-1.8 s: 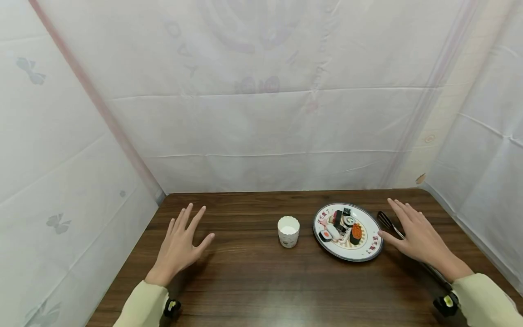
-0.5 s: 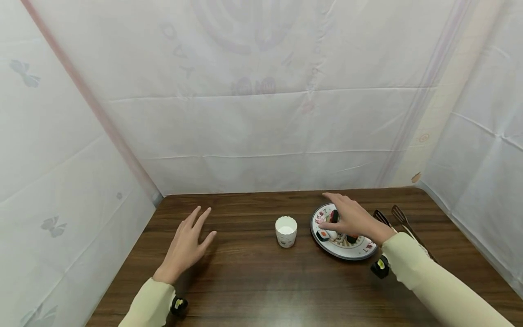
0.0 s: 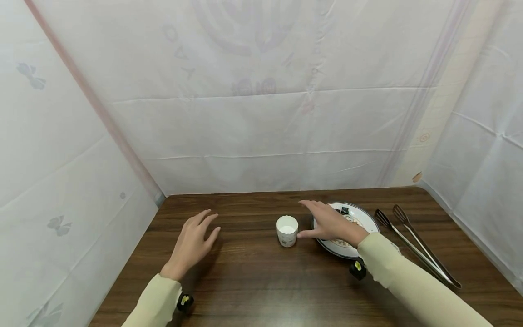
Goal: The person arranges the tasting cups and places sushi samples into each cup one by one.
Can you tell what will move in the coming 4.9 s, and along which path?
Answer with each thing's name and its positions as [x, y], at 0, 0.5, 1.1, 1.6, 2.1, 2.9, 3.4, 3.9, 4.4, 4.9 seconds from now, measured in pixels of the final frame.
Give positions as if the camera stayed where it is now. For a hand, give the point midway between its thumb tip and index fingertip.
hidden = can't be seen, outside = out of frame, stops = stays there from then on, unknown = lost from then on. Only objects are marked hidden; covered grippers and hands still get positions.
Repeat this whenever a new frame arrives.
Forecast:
white patterned paper cup: hidden hidden hidden hidden [285, 227] [285, 227] [285, 226] [279, 218] [249, 215] [225, 221]
left hand: [211, 224] [214, 224] [234, 220] [270, 229] [277, 237] [274, 237] [273, 236] [268, 229] [240, 225] [217, 232]
right hand: [292, 218] [281, 226] [276, 231] stops

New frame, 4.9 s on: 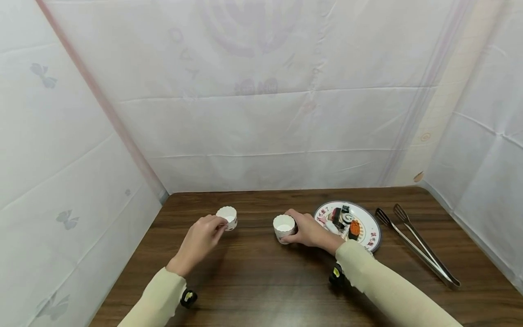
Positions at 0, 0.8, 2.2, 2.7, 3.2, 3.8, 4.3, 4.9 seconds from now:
white patterned paper cup: [227, 218] [206, 228] [203, 235] stops
left hand: [219, 228] [197, 238] [193, 244] [193, 244] [199, 237] [224, 226] [250, 222] [269, 227]

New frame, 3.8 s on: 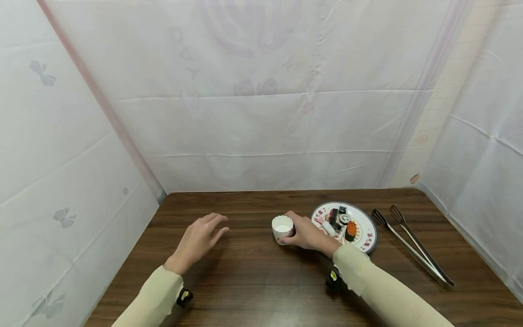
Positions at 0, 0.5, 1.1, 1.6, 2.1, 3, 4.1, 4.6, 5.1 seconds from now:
stack of white paper cups: [283, 230] [285, 232] [289, 235] [294, 239] stops
white patterned paper cup: hidden hidden hidden hidden [296, 237] hidden [289, 227] [275, 222] [259, 224]
left hand: [221, 226] [247, 222] [267, 227] [281, 242] [283, 247] unknown
right hand: [274, 230] [276, 232] [280, 237] [283, 240] stops

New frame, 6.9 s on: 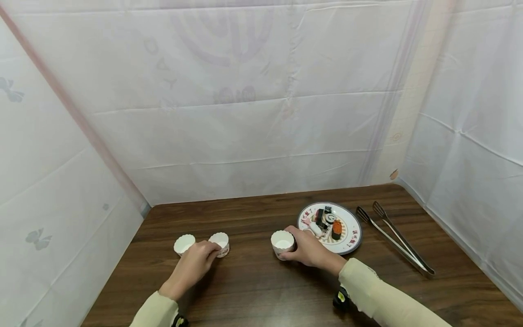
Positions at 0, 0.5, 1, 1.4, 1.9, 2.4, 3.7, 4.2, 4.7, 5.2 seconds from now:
stack of white paper cups: [283, 244] [282, 244] [282, 245] [282, 245] [282, 245] [285, 246] [292, 251] stops
left hand: [212, 254] [212, 254] [212, 254] [212, 254] [215, 251] [222, 242] [280, 252] [284, 262] stops
right hand: [274, 246] [274, 246] [274, 246] [274, 246] [274, 246] [276, 248] [281, 253] stops

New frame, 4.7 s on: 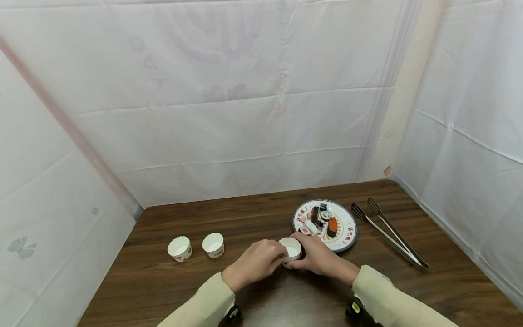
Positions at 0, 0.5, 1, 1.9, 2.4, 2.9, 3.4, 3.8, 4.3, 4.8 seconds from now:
white patterned paper cup: [290, 248] [290, 248] [290, 248] [289, 246] [283, 236] [274, 230] [261, 231] [257, 232] stops
left hand: [280, 262] [279, 263] [279, 263] [279, 259] [276, 249] [268, 244] [256, 242] [250, 242] stops

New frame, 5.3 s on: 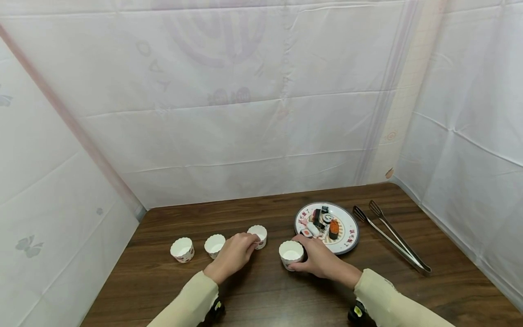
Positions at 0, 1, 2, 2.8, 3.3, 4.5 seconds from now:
left hand: [253, 245] [259, 242] [280, 257] stops

